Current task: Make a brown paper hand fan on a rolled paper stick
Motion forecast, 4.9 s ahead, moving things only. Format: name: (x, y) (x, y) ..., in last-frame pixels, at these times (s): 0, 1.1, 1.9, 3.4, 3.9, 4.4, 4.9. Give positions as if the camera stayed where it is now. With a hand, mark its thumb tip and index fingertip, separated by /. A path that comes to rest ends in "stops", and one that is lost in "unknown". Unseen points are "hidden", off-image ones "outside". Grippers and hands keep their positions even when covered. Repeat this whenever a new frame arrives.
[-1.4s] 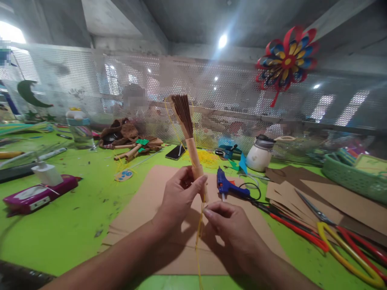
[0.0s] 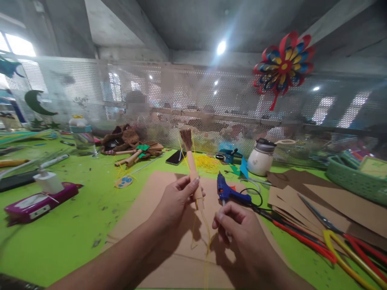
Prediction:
brown paper fan with rolled handle and yellow string: (193, 169) (194, 170) (205, 178) (199, 177) stops
left hand: (201, 179)/(203, 186) (205, 184)/(202, 185) (213, 191)/(212, 193) (203, 181)/(205, 181) (199, 176)/(209, 179) (204, 181)/(205, 189) (204, 182)/(205, 182)

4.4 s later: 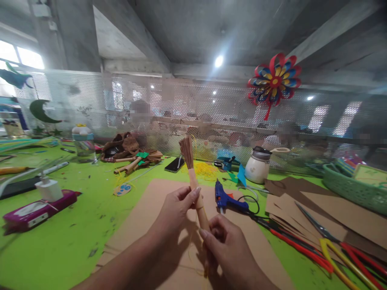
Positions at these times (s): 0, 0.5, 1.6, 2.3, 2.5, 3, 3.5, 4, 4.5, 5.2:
brown paper fan with rolled handle and yellow string: (195, 185) (197, 185) (199, 182) (199, 187) (199, 187) (199, 188) (200, 188) (196, 182) (194, 179) (191, 178)
left hand: (202, 189)/(203, 197) (202, 190)/(203, 190) (199, 189)/(206, 187) (204, 194)/(205, 194) (204, 192)/(205, 194) (202, 192)/(205, 195) (202, 191)/(205, 193) (202, 191)/(204, 191) (201, 191)/(201, 188) (196, 186)/(197, 183)
right hand: (197, 227)/(209, 236) (197, 229)/(208, 237) (200, 241)/(206, 245) (196, 236)/(199, 247) (196, 236)/(195, 246) (193, 241)/(193, 249) (190, 245)/(195, 249) (207, 236)/(216, 245) (214, 229)/(215, 232) (214, 225)/(210, 218)

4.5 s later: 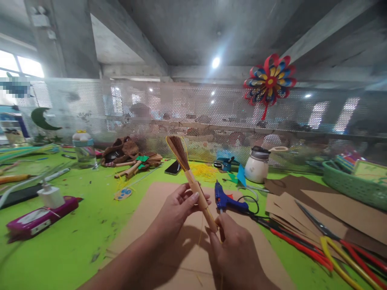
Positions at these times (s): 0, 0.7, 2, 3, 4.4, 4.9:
right hand: (214, 230)/(215, 233) (213, 226)/(210, 220) (206, 225)/(206, 232) (201, 231)/(197, 244) (194, 241)/(195, 253) (204, 234)/(203, 227)

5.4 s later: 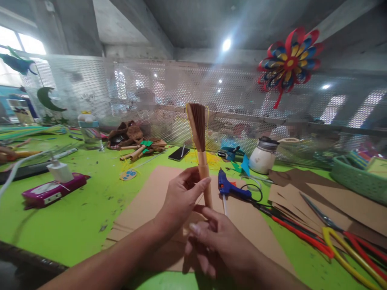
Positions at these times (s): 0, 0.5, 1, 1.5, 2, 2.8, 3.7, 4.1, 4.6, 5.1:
brown paper fan with rolled handle and yellow string: (203, 164) (191, 161) (194, 169) (195, 171) (195, 170) (207, 169) (211, 174) (211, 168) (211, 167) (207, 169)
left hand: (211, 181)/(207, 173) (199, 171)/(200, 172) (199, 172)/(199, 175) (202, 176)/(203, 180) (201, 177)/(201, 180) (207, 180)/(212, 182) (214, 202)/(212, 207) (208, 197)/(208, 202) (213, 209)/(209, 213) (203, 174)/(209, 176)
right hand: (190, 224)/(184, 212) (212, 205)/(214, 223) (214, 212)/(220, 227) unknown

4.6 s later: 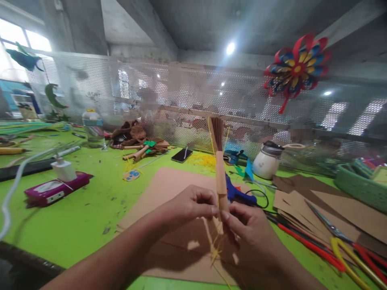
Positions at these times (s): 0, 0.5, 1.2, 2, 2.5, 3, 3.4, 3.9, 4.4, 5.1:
brown paper fan with rolled handle and yellow string: (221, 171) (214, 172) (210, 169) (203, 168) (205, 173) (207, 175) (203, 169) (196, 171) (196, 169) (205, 172)
left hand: (224, 215)/(219, 219) (212, 177)/(218, 180) (216, 184)/(219, 186) (211, 180)/(209, 176) (208, 178)/(209, 179) (210, 181)/(212, 183) (209, 176)/(205, 178) (197, 175)/(202, 175) (201, 175)/(199, 177) (202, 173)/(213, 169)
right hand: (218, 212)/(221, 227) (216, 217)/(222, 231) (212, 222)/(219, 236) (217, 214)/(213, 231) (220, 218)/(221, 233) (220, 234)/(225, 246) (219, 257)/(225, 270) (224, 222)/(226, 234) (228, 213)/(229, 225) (199, 273)/outside

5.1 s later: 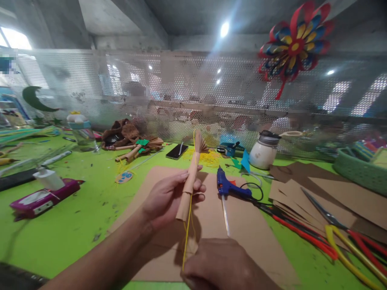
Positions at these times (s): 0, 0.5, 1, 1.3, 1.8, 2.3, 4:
left hand: (190, 175)/(202, 169) (188, 175)/(202, 171) (189, 173)/(202, 178) (192, 175)/(204, 180) (194, 176)/(203, 180) (200, 179)/(201, 181) (195, 179)/(196, 187)
right hand: (185, 282)/outside outside outside (192, 234)/(187, 226) (198, 236)/(201, 256) (187, 271)/(199, 289) (193, 279)/(198, 281)

